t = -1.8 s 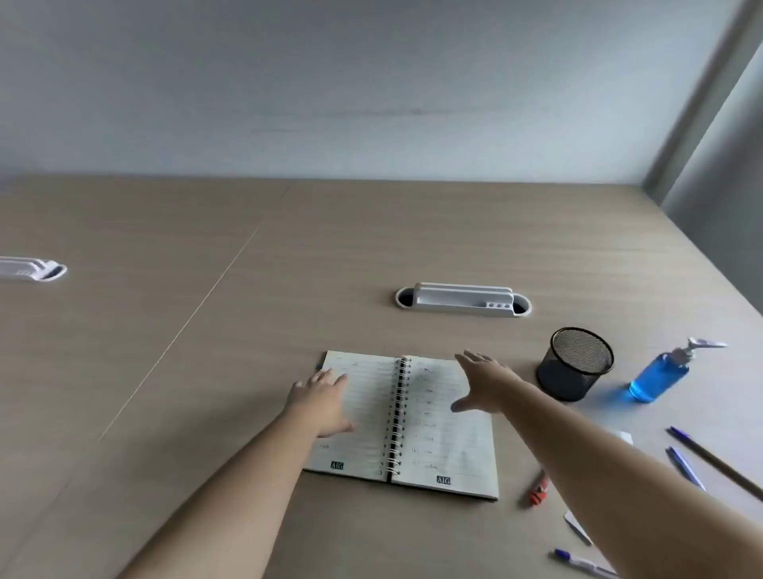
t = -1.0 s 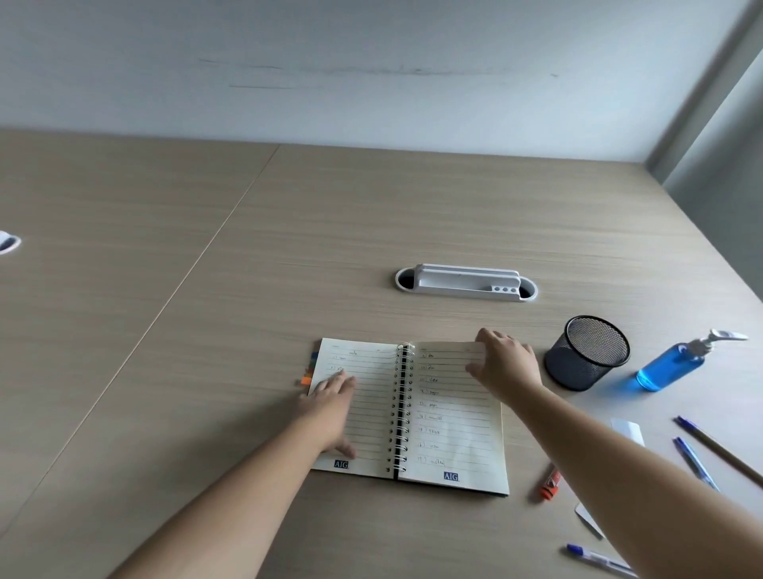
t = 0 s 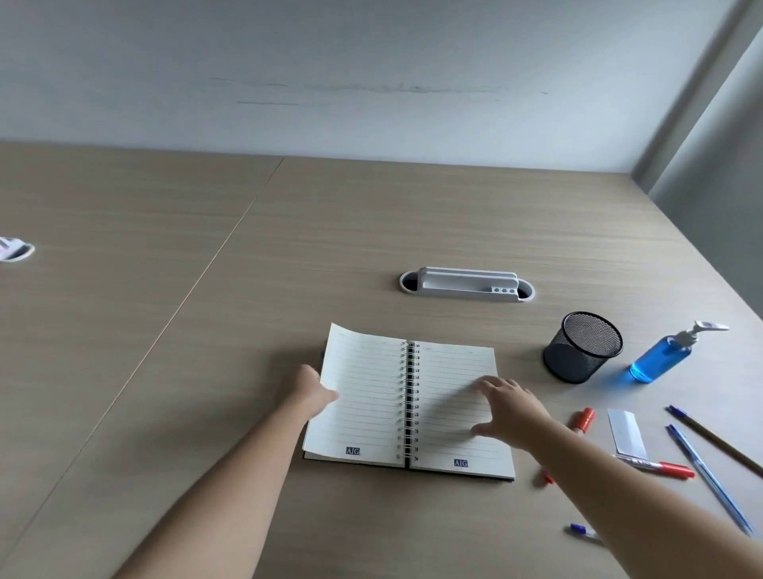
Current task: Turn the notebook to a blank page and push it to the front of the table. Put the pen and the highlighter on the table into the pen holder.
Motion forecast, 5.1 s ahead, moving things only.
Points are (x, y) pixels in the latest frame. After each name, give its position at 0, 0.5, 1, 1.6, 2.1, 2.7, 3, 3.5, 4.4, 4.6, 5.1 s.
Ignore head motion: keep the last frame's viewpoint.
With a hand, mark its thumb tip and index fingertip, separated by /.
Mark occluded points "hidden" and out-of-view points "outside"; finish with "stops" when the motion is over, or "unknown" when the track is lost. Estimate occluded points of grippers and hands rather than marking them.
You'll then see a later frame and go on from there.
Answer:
spiral notebook: (410, 405) (411, 405) (410, 406) (426, 367) (429, 338) stops
orange-red capped marker: (575, 435) (575, 435) (575, 435) (575, 435) (575, 435) (575, 435) (657, 452) (645, 378) (576, 325) stops
white pen with blue cap: (588, 532) (588, 532) (588, 532) (588, 532) (588, 532) (588, 532) (605, 544) (654, 394) (589, 319) stops
blue ballpoint pen: (711, 479) (711, 479) (711, 479) (711, 479) (711, 479) (711, 479) (711, 479) (711, 479) (711, 479) (711, 479) (700, 462)
left hand: (337, 396)/(313, 388) (399, 428)/(402, 344) (384, 412)/(398, 368) (401, 412)/(394, 362) (405, 379)/(392, 337) (553, 428)/(534, 421) (578, 461)/(549, 450) (586, 394)/(584, 401) (581, 311)/(568, 291) (625, 360)/(625, 357) (632, 459)/(622, 449)
right hand: (468, 428)/(470, 380) (468, 426)/(473, 380) (472, 413)/(472, 381) (480, 421)/(481, 375) (488, 389)/(480, 350) (615, 481)/(615, 478) (667, 573)/(656, 547) (730, 427)/(730, 429) (620, 319)/(608, 285) (699, 360)/(692, 354) (709, 476)/(709, 474)

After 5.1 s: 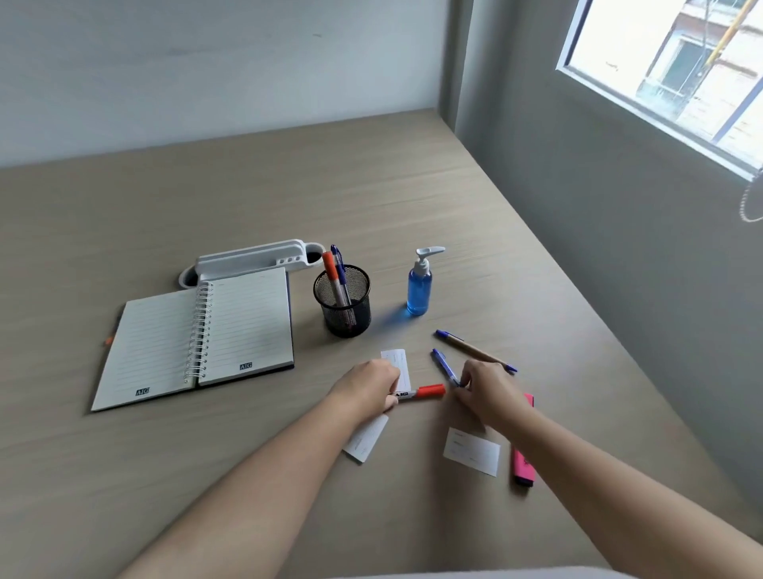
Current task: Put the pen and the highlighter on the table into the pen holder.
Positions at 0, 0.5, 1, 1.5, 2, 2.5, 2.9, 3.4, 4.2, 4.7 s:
red capped marker with black lettering: (410, 394) (340, 292) (327, 287) stops
blue ballpoint pen: (453, 376) (397, 286) (350, 274) (332, 245) (313, 216) stops
gold pen with blue cap: (476, 352) (476, 352) (476, 352) (476, 352) (491, 366) (461, 364) (454, 367) (425, 349) (324, 274) (296, 246)
pink highlighter: (523, 450) (523, 450) (523, 450) (523, 450) (538, 453) (550, 403) (526, 366) (539, 370) (354, 281) (323, 243)
left hand: (395, 394)/(390, 387) (348, 306)/(348, 314) (330, 281)/(321, 286) (348, 268)/(346, 264) (479, 365)/(479, 347) (447, 349)/(439, 350) (438, 384)/(465, 376) (472, 365)/(473, 367) (319, 266)/(321, 267) (318, 274)/(297, 260)
right hand: (460, 386)/(464, 384) (397, 303)/(402, 297) (351, 275)/(353, 281) (411, 284)/(409, 287) (527, 421)/(556, 436) (536, 387)/(547, 392) (513, 350)/(527, 355) (528, 356)/(543, 364) (349, 279)/(357, 280) (356, 280)/(360, 255)

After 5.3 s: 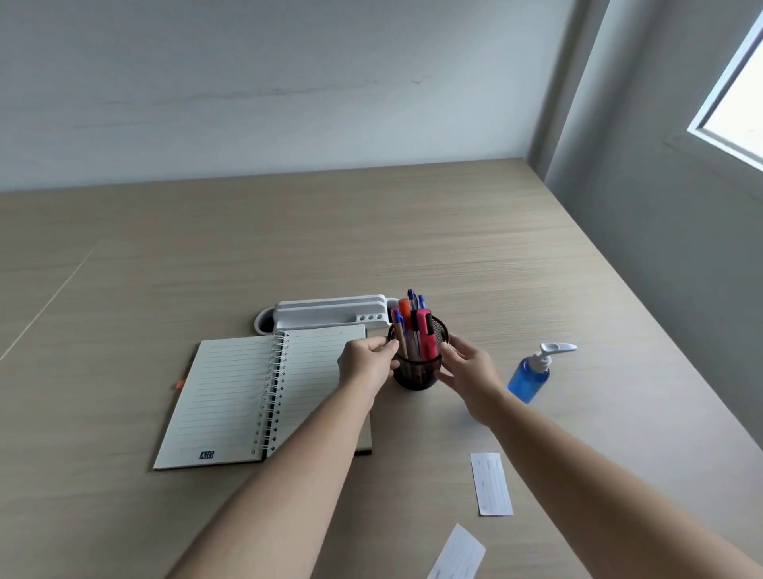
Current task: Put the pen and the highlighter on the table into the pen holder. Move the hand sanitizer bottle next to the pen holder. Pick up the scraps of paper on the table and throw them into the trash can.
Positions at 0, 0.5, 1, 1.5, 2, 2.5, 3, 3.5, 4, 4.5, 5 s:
black mesh pen holder: (417, 355) (408, 331) stops
blue hand sanitizer bottle: (529, 376) (529, 376) (529, 376) (516, 367) (472, 326) stops
white paper scrap: (491, 484) (491, 484) (491, 484) (491, 484) (491, 484) (491, 484) (500, 482) (504, 493) (437, 507) (323, 529) outside
white paper scrap: (458, 556) (458, 556) (458, 556) (458, 556) (458, 556) (458, 556) (458, 556) (458, 556) (458, 556) (454, 562) outside
wide white paper scrap: outside outside outside outside outside outside outside (587, 541) (467, 497) (362, 521) outside
left hand: (394, 342)/(397, 341) (381, 320)/(386, 330) (492, 377)/(490, 376) (536, 343)/(537, 340) (486, 299)/(487, 296) (491, 405)/(493, 374) (513, 515)/(491, 444) (499, 485)/(496, 489) (457, 535)/(449, 508) (338, 554)/(334, 532) outside
right hand: (440, 346)/(434, 334) (431, 321)/(432, 316) (552, 422)/(553, 413) (510, 380)/(514, 355) (471, 336)/(474, 315) (540, 441)/(530, 417) outside (610, 550)/(619, 563) (495, 529)/(501, 483) outside/(476, 547) outside

